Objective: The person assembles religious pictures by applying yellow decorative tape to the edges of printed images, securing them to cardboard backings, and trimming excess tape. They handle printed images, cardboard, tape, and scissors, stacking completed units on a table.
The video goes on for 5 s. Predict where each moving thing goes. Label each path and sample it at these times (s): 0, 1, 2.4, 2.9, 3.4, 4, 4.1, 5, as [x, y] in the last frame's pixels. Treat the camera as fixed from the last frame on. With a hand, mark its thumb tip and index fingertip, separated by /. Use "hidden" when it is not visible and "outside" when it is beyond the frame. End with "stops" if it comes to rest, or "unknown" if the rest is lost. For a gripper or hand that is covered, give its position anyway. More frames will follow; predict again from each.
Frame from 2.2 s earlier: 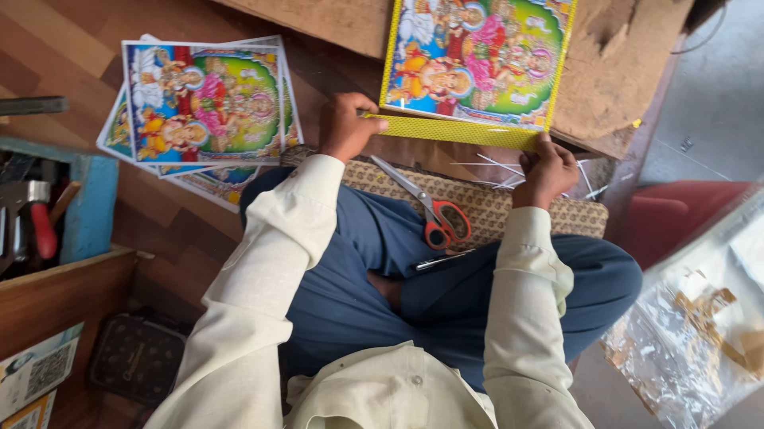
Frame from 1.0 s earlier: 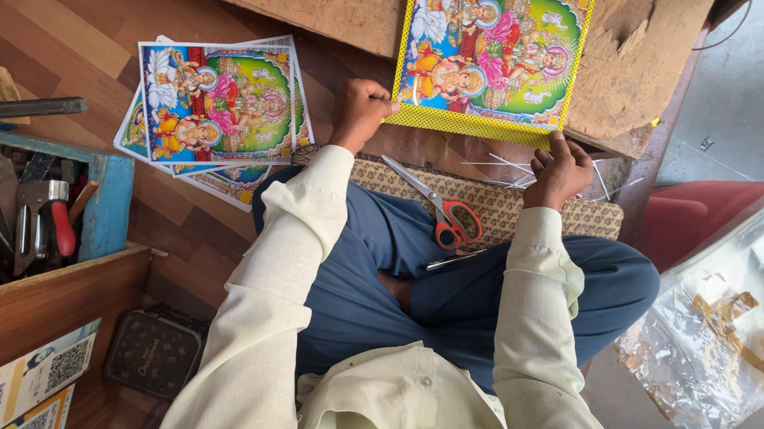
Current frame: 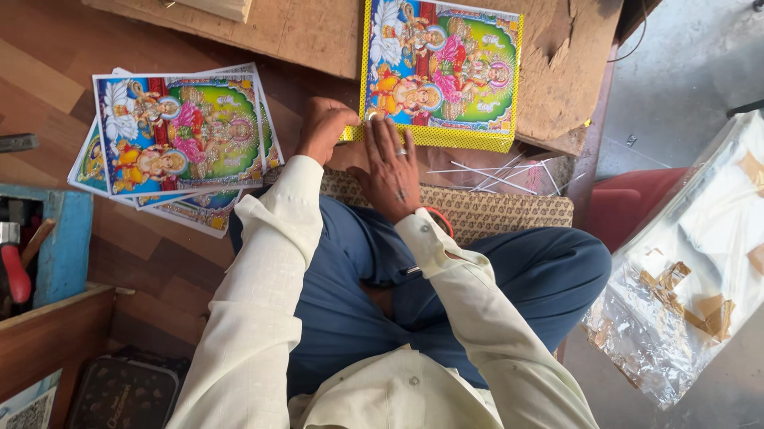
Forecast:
yellow tape roll: [347, 133] [344, 139] [359, 147] [368, 146] [371, 145] hidden hidden [321, 45]
orange-handled scissors: [439, 218] [439, 218] [410, 216] [395, 217] [387, 200] [390, 213] [402, 214] [406, 213]
left hand: [355, 117]/[355, 120] [355, 119]/[354, 120] [374, 124]/[373, 124] [384, 122]/[380, 123] [384, 122]/[385, 124] [367, 103]/[368, 97] [355, 89]/[344, 68] [386, 98]/[381, 103]
right hand: [349, 170]/[371, 119] [486, 138]/[492, 136] [412, 224]/[417, 206] [406, 209]/[390, 215] [389, 198]/[380, 189] [386, 219]/[389, 198] [409, 230]/[410, 205] [408, 133]/[453, 124]

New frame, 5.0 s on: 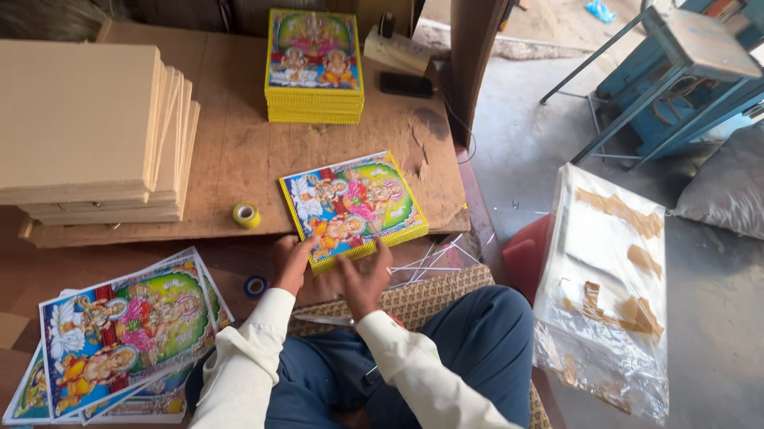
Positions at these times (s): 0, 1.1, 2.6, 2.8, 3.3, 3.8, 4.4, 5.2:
yellow-edged deity picture board: [352, 206] [364, 255] [369, 250] [369, 251] [364, 253] [363, 253] [373, 255] [365, 255]
left hand: [317, 234]/[314, 240] [311, 251]/[295, 241] [298, 230]/[299, 239] [300, 228]/[300, 237] [305, 231]/[306, 242] [300, 227]/[298, 244] [360, 246]/[365, 234] [301, 246]/[296, 237]
right hand: [341, 256]/[375, 236] [376, 236]/[361, 227] [433, 217]/[435, 221] [434, 214]/[434, 219] [377, 227]/[384, 220] [375, 222]/[383, 222] [373, 223]/[378, 221] [417, 229]/[416, 227]

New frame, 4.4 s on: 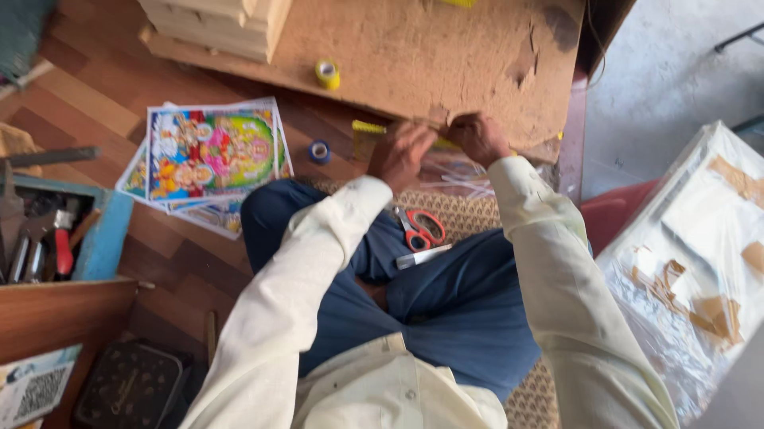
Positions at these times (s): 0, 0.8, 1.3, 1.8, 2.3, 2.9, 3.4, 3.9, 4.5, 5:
yellow-edged deity picture board: [434, 149] [423, 146] [413, 144] [417, 140] [382, 129] [419, 135] [435, 122] [413, 123] [412, 108] [416, 102]
yellow tape roll: [327, 74] [327, 74] [327, 74] [327, 74] hidden hidden [330, 82] [324, 87] [392, 142] [413, 168]
left hand: [425, 143]/[433, 132] [368, 128]/[365, 118] [359, 119]/[350, 105] [414, 99]/[409, 80] [358, 43]/[347, 13] [348, 75]/[337, 64] [338, 99]/[321, 79] [330, 95]/[323, 83] [389, 155]/[388, 146] [405, 179]/[408, 167]
right hand: [445, 129]/[451, 130] [489, 149]/[490, 147] [471, 148]/[488, 137] [477, 134]/[500, 107] [462, 162]/[465, 146] [497, 185]/[480, 179] [499, 161]/[488, 163] [471, 168]/[467, 167] [459, 158]/[454, 160] [443, 176]/[432, 173]

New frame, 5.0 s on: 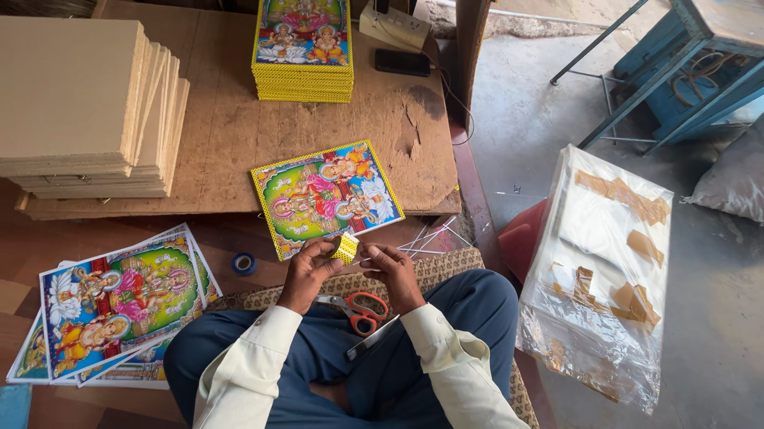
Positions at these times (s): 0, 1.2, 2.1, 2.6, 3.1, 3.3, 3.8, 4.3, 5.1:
yellow tape roll: [345, 248] [346, 251] [361, 258] [360, 264] hidden hidden hidden hidden hidden
left hand: [340, 262]/[340, 249] [339, 263]/[340, 249] [357, 269]/[357, 258] [371, 273]/[355, 275] [298, 273]/[268, 283] [293, 268]/[276, 281] [288, 267]/[281, 266] [287, 264]/[282, 264] [294, 262]/[288, 261]
right hand: [374, 249]/[364, 248] [374, 247]/[363, 244] [376, 253]/[372, 251] [372, 254]/[374, 258] [417, 219]/[419, 224] [421, 215]/[422, 222] [419, 216]/[421, 224] [418, 216]/[419, 223] [422, 212]/[425, 219]

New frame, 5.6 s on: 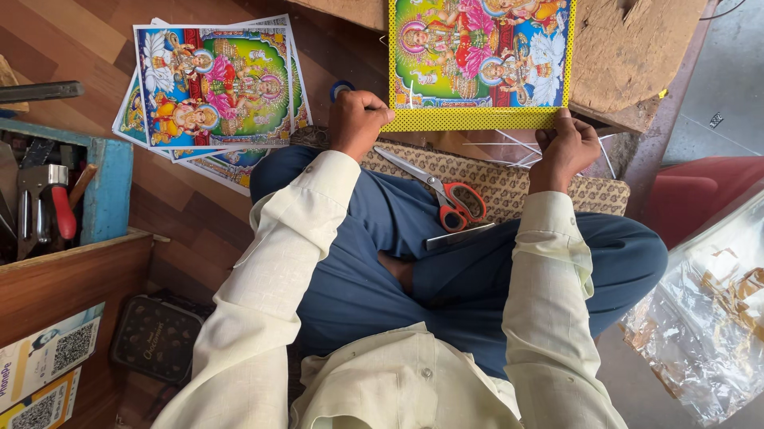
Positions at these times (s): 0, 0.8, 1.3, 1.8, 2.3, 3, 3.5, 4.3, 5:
yellow tape roll: hidden hidden [379, 127] [385, 122] [386, 124] [390, 121] [405, 119] [408, 117] [374, 44]
orange-handled scissors: [442, 192] [442, 192] [442, 192] [442, 192] [442, 192] [439, 189] [429, 211] [422, 178] [438, 192]
left hand: [392, 113]/[385, 113] [390, 113]/[385, 112] [391, 109]/[386, 114] [396, 108]/[395, 111] [398, 106]/[396, 108] [404, 100]/[402, 103] [417, 98]/[417, 101] [417, 98]/[419, 101] [388, 48]/[374, 25]
right hand: [567, 108]/[564, 119] [562, 114]/[571, 121] [573, 107]/[570, 107] [399, 154]/[409, 106] [522, 149]/[569, 97] [438, 201]/[450, 185] [444, 213]/[428, 211] [429, 180]/[424, 168] [453, 213]/[452, 185]

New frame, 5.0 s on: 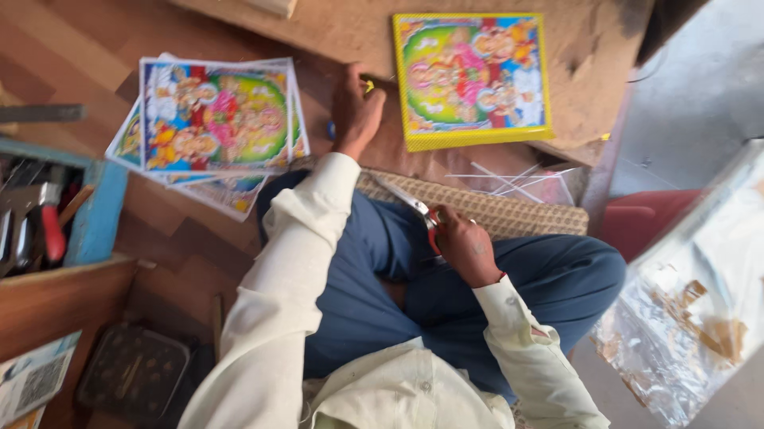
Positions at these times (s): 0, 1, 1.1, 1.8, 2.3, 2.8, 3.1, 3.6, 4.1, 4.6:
yellow-edged deity picture board: [472, 79] [486, 90] [501, 91] [449, 146] [466, 149] [464, 154] [471, 156] [479, 159] [464, 154] [464, 147]
yellow tape roll: [366, 86] [353, 37] stops
left hand: [377, 90]/[365, 70] [391, 58]/[371, 26] [407, 75]/[384, 30] [392, 117]/[389, 99] [390, 103]/[390, 94] [387, 101]/[385, 104] [391, 99]/[385, 107] [409, 99]/[402, 113] [410, 104]/[406, 117] [398, 92]/[397, 103]
right hand: [437, 238]/[435, 213] [481, 123]/[486, 124] [500, 129]/[502, 124] [496, 151]/[494, 127] [519, 157]/[519, 144] [530, 144]/[519, 145] [537, 147]/[533, 155] [531, 134]/[563, 115] [477, 129]/[488, 134] [474, 126]/[482, 130]

